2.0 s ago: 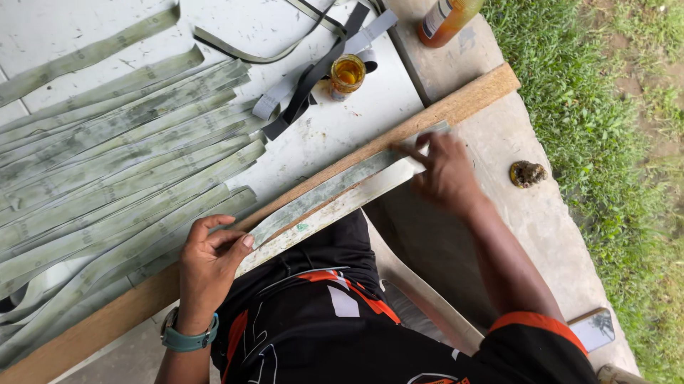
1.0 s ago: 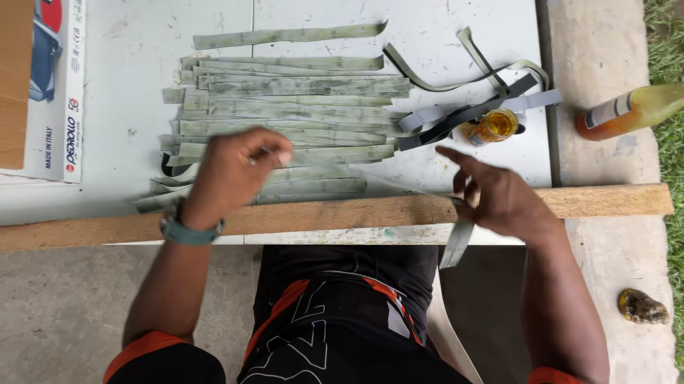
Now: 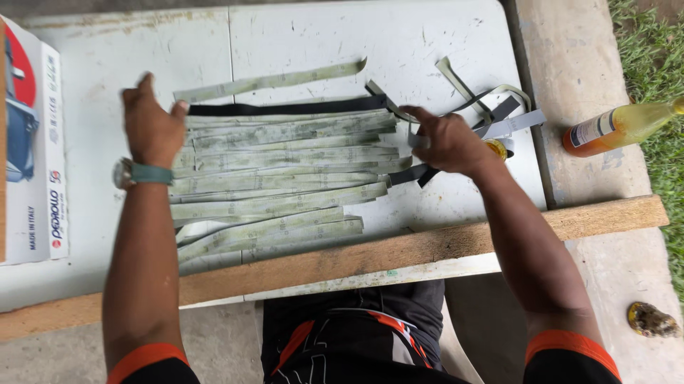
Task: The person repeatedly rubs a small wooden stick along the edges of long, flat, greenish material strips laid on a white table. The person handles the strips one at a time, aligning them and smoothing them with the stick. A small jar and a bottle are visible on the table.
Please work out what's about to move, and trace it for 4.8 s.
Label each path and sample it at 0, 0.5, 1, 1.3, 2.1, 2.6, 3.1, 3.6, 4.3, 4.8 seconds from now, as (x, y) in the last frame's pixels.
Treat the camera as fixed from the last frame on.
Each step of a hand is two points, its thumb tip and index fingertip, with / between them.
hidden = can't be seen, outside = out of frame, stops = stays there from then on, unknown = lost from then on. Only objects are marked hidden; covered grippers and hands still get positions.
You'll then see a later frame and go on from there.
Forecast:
green-coated strip with black back: (286, 108) (286, 108) (286, 95) (311, 92) outside outside outside (328, 81) (335, 85) (335, 85)
grey strip with greenish coating: (494, 130) (494, 130) (494, 130) (494, 130) (494, 130) (494, 130) (494, 130) (494, 130) (494, 130) outside
left hand: (184, 102)/(160, 76) (174, 95)/(170, 81) (181, 107)/(172, 85) (196, 102)/(187, 90) (203, 90)/(192, 82) (336, 60)/outside (322, 41)/outside (247, 97)/(237, 60) (255, 66)/(254, 61) unknown
right hand: (414, 148)/(402, 107) (305, 98)/(292, 49) (206, 106)/(163, 48) (218, 65)/(203, 10) outside unknown

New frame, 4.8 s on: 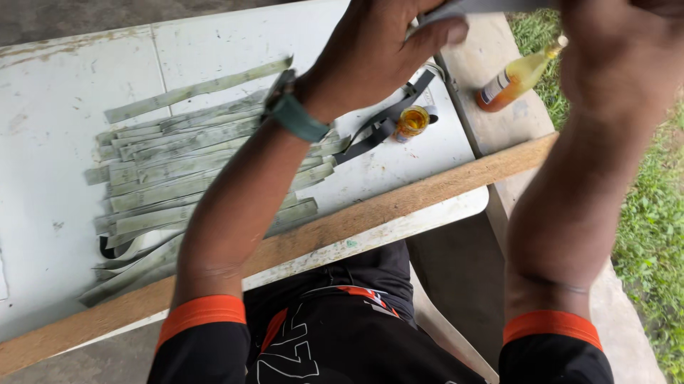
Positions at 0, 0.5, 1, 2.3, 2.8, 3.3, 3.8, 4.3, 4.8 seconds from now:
grey strip with greenish coating: (492, 5) (413, 206) (409, 214) (409, 221) (412, 219) (418, 214) (408, 217) (419, 205) (425, 208)
right hand: (542, 15)/outside (510, 172)/(531, 146) (490, 153)/(500, 121) (507, 229)/(512, 179) (460, 249)/(454, 196) (444, 145)/(421, 127) (453, 148)/(425, 136) (421, 263)/(421, 204) (377, 286)/(382, 224)

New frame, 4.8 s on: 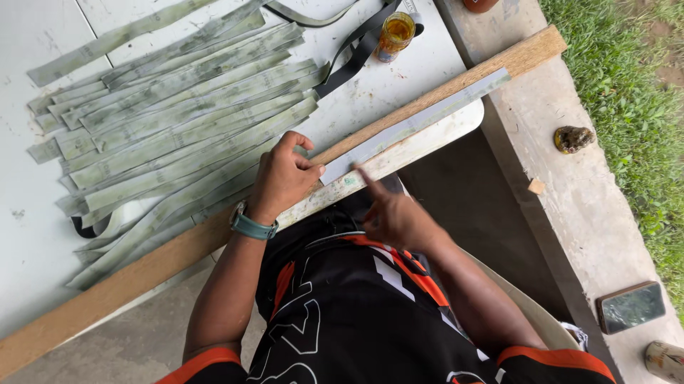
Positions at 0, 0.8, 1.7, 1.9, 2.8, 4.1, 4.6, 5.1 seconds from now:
grey strip with greenish coating: (411, 126) (406, 131) (400, 122) (407, 115) (414, 127) (397, 124) (400, 121) (405, 124)
left hand: (322, 167)/(308, 146) (322, 169)/(309, 151) (315, 160)/(304, 145) (313, 162)/(302, 148) (316, 175)/(303, 160) (313, 167)/(302, 151) stops
right hand: (373, 217)/(369, 150) (383, 198)/(364, 160) (432, 33)/(396, 34) (471, 69)/(455, 26) (463, 155)/(466, 102) (420, 45)/(392, 42) (448, 141)/(450, 80) (408, 178)/(404, 116)

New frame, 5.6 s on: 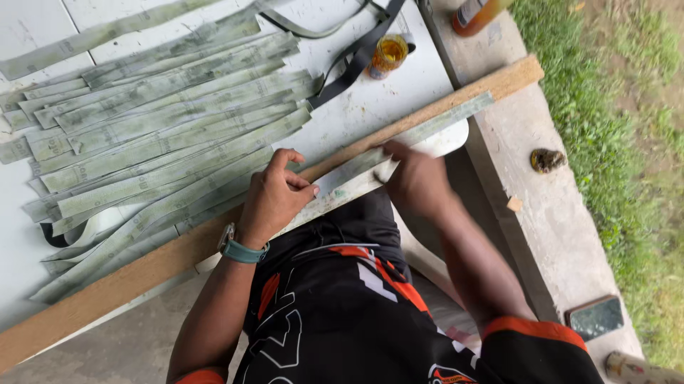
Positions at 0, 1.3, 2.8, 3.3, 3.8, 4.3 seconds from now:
left hand: (316, 187)/(300, 160) (305, 191)/(287, 164) (293, 186)/(283, 174) (317, 207)/(307, 178) (318, 199)/(302, 177) (314, 198)/(296, 171)
right hand: (384, 164)/(380, 136) (379, 208)/(375, 148) (368, 206)/(345, 172) (379, 197)/(356, 169) (426, 106)/(428, 87) (400, 73)/(400, 61)

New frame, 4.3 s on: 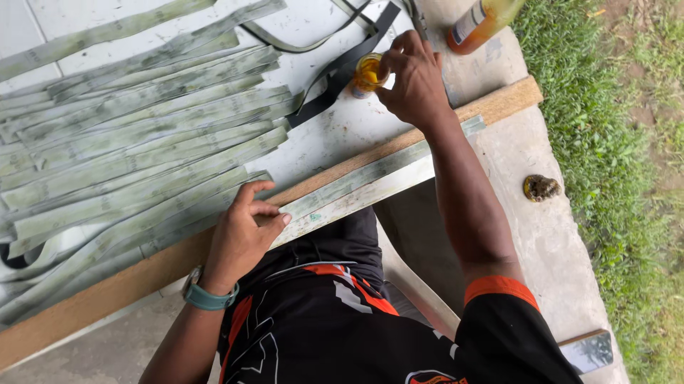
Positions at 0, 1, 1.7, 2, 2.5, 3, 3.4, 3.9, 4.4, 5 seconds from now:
grey strip with greenish coating: (379, 169) (392, 173) (379, 179) (376, 176) (387, 175) (382, 183) (388, 172) (392, 163) (332, 184) (137, 165)
left hand: (287, 215)/(271, 186) (289, 215)/(279, 191) (284, 216)/(273, 190) (281, 214)/(271, 188) (286, 216)/(275, 191) (282, 215)/(269, 192) (287, 213)/(273, 192) (296, 211)/(284, 191) (252, 213)/(228, 201) outside
right hand: (386, 86)/(385, 75) (434, 203)/(438, 154) (400, 96)/(372, 81) (419, 107)/(391, 89) (450, 193)/(452, 140) (451, 202)/(454, 182) (415, 210)/(418, 165) (426, 203)/(423, 168) (400, 177)/(370, 124) (292, 121)/(249, 80)

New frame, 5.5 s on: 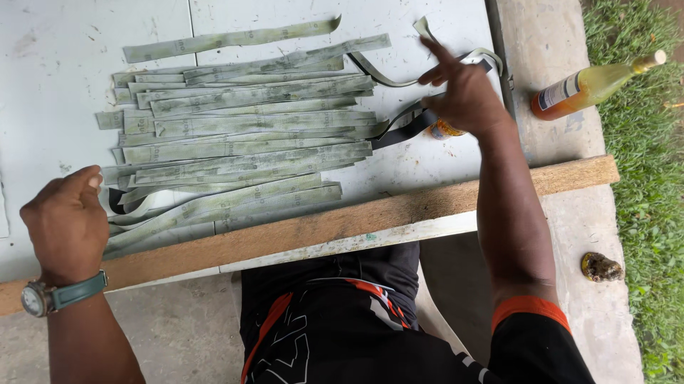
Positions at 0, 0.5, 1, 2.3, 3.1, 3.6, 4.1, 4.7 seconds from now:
long curled green and black strip: (411, 82) (458, 62) (631, 73) (511, 32) (476, 36) (493, 61) stops
grey strip with black back: (411, 128) (411, 128) (411, 128) (411, 128) (411, 128) (530, 41) outside (539, 162)
left hand: (95, 180)/(98, 171) (180, 175)/(176, 169) (648, 138)/(663, 94) (430, 38)/(427, 34) (346, 91)/(338, 66) (348, 97)/(337, 69) (599, 126)/(636, 22) (483, 197)/(491, 190)
right hand: (421, 101)/(419, 40) (485, 48)/(498, 16) outside (636, 10)/outside (509, 58)/(506, 17) outside/(626, 6) outside outside

